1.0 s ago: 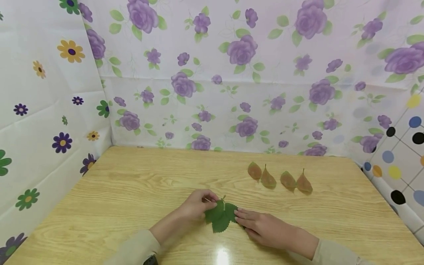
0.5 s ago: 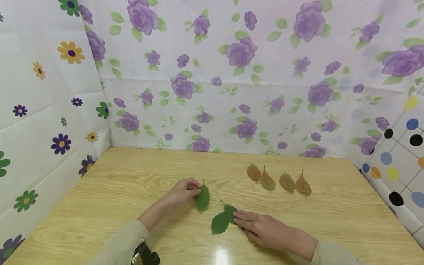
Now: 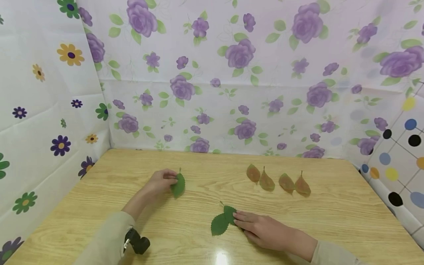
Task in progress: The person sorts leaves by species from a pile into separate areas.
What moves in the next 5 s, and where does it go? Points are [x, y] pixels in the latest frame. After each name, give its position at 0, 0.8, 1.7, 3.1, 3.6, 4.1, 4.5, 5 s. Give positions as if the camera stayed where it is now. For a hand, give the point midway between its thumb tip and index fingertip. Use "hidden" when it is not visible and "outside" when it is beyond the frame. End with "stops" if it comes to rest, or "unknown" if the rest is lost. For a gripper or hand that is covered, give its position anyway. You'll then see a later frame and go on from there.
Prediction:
green serrated leaf: [178, 185] [160, 184] stops
green serrated leaf: hidden hidden [247, 223] [253, 224] [253, 214] [240, 200] [224, 188] [200, 179]
left hand: [175, 177] [159, 179] stops
right hand: [235, 224] [235, 223] [236, 220] [243, 217] [246, 206] [236, 192] [221, 180] [201, 171]

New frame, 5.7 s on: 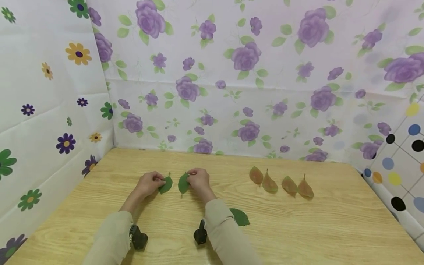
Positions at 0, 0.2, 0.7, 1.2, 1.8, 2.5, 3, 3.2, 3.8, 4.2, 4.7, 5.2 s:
left hand: [163, 180] [163, 180] [163, 180] [163, 180] [163, 180] [164, 181] [164, 181] [164, 181] [163, 179] [172, 174] [219, 212] [224, 221]
right hand: [186, 175] [186, 175] [185, 177] [184, 178] [182, 177] [183, 176] [230, 213] [235, 220] [235, 229] stops

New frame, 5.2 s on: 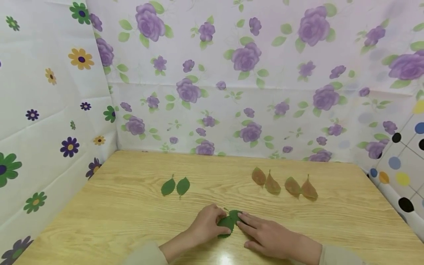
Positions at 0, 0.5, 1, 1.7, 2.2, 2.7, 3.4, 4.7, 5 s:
green serrated leaf: [225, 227] [225, 227] [225, 227] [221, 220] [214, 211] [204, 196] [195, 185] stops
green serrated leaf: [236, 216] [236, 216] [236, 216] [236, 216] [236, 216] [236, 216] [241, 218] [247, 219] [245, 218]
left hand: [226, 222] [224, 222] [223, 219] [218, 211] [209, 202] [199, 189] [190, 180] [190, 185] [190, 184]

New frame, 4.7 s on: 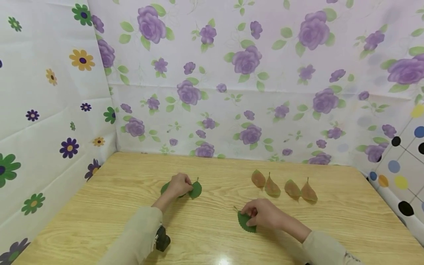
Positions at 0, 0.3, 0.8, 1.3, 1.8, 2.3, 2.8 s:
green serrated leaf: [247, 222] [245, 221] [242, 210] [227, 196] [216, 188] [211, 189] [209, 189]
right hand: [241, 217] [242, 213] [240, 202] [227, 188] [217, 184] [213, 184] [212, 185]

